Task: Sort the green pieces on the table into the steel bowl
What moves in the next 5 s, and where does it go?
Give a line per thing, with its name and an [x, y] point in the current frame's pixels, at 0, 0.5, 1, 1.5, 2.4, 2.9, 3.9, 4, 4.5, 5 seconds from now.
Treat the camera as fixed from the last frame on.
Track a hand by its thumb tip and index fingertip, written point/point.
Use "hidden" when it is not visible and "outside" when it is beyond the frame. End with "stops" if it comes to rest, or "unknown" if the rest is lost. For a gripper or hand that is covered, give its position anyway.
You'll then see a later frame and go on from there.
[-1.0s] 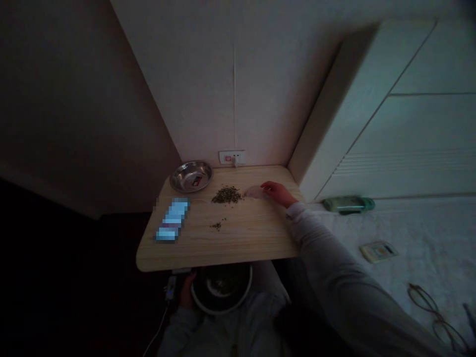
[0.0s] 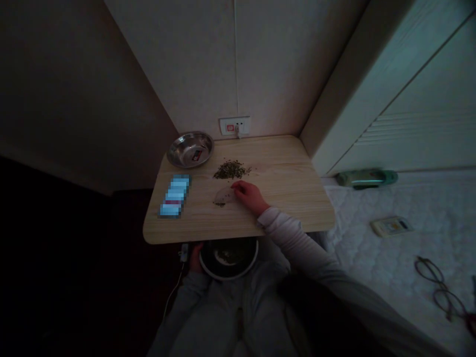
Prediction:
clear plastic protractor: [225, 195] [226, 198] [226, 199] [228, 204] [228, 209] [228, 204] [245, 206] [245, 207] [239, 211] [232, 216]
small bunch of green beans: [220, 203] [221, 205] [222, 208] [222, 211] [223, 215] [223, 213] [222, 219] stops
right hand: [236, 192]/[231, 189] [236, 193]/[232, 191] [237, 193]/[232, 192] [238, 199]/[234, 197] [240, 204]/[235, 201] [240, 201]/[235, 197] [258, 205]/[254, 202] [258, 205]/[254, 202] [252, 208]/[248, 205] [243, 213]/[239, 210]

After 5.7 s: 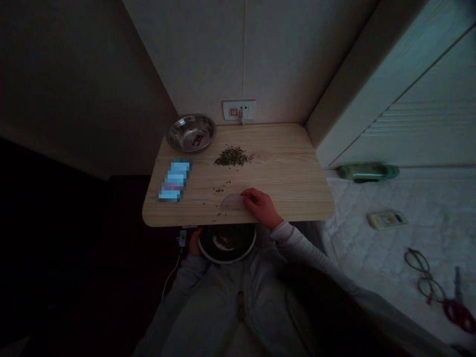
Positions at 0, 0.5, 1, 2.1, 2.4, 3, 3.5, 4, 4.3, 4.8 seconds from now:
clear plastic protractor: [233, 202] [229, 208] [229, 211] [233, 199] [231, 204] [228, 201] [205, 196] [210, 202] [214, 205] [217, 212]
right hand: [245, 199]/[241, 196] [241, 204]/[237, 201] [241, 207]/[237, 204] [246, 199]/[242, 195] [244, 202]/[240, 199] [242, 200]/[238, 197] [215, 190]/[210, 188] [218, 194]/[212, 194] [223, 198]/[217, 197] [228, 207]/[221, 205]

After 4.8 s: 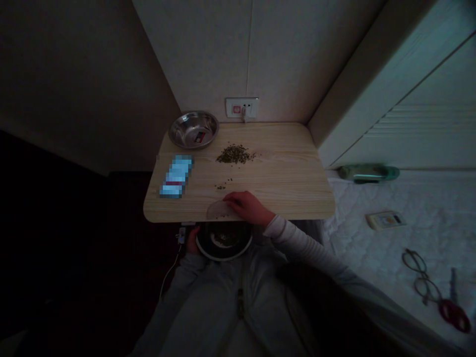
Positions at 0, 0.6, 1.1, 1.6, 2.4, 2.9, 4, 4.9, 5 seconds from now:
clear plastic protractor: [218, 209] [218, 213] [236, 173] [236, 177] [234, 178] [231, 181] [231, 187] [237, 206] [234, 209]
right hand: [229, 204]/[223, 202] [232, 206]/[226, 204] [249, 172]/[245, 169] [249, 175]/[245, 172] [247, 177]/[242, 174] [242, 179]/[238, 175] [244, 184]/[240, 181] [250, 204]/[245, 200] [248, 207]/[243, 204]

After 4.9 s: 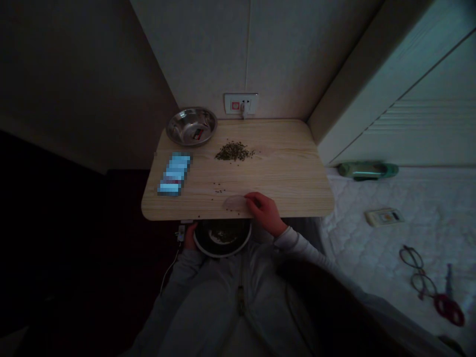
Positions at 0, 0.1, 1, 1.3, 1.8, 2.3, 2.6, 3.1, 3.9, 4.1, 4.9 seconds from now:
clear plastic protractor: [236, 203] [233, 206] [219, 193] [211, 198] [202, 210] [203, 218] [226, 185] [228, 187] [227, 190] [225, 194] [223, 199]
left hand: [198, 222]/[200, 222] [198, 222]/[200, 222] [190, 225]/[191, 225] [188, 226]/[190, 224] [190, 224]/[191, 222] [191, 223]/[192, 223] [196, 223]/[196, 223] [199, 222]/[201, 222] stops
right hand: [249, 202]/[244, 198] [247, 205]/[242, 201] [233, 194]/[229, 190] [223, 197]/[219, 194] [215, 206]/[210, 203] [216, 214]/[210, 211] [239, 185]/[235, 182] [242, 184]/[238, 181] [241, 187]/[237, 184] [238, 191]/[234, 188] [236, 196]/[232, 193]

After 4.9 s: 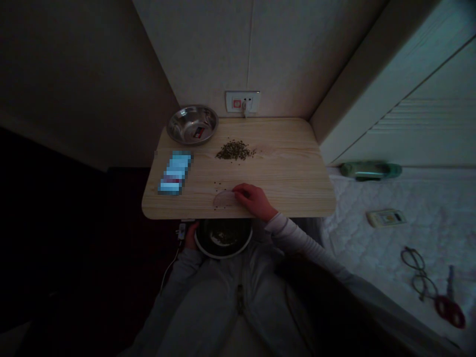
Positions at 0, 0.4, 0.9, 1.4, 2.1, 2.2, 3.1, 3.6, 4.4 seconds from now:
clear plastic protractor: [224, 198] [224, 200] [224, 199] [223, 198] [222, 203] [222, 203] [223, 201] [220, 206] [220, 209]
right hand: [237, 195]/[233, 193] [237, 196]/[232, 193] [236, 196]/[232, 193] [236, 195]/[232, 193] [235, 198]/[231, 196] [235, 199]/[231, 196] [236, 198]/[231, 195] [234, 203]/[229, 200] [232, 205]/[229, 202]

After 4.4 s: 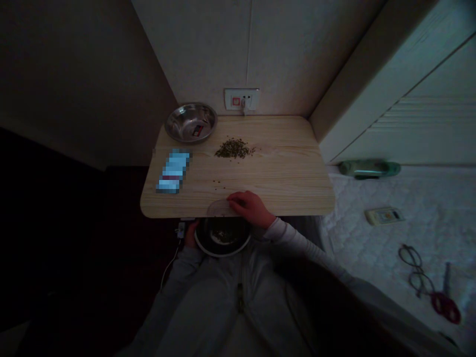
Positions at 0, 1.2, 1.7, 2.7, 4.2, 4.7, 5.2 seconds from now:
clear plastic protractor: [219, 208] [220, 180] [219, 182] [218, 194] [219, 207] [227, 186] [231, 182]
right hand: [231, 204]/[228, 201] [233, 176]/[229, 172] [233, 179]/[228, 174] [230, 191]/[224, 186] [231, 203]/[224, 198] [242, 186]/[238, 181] [245, 183]/[241, 178]

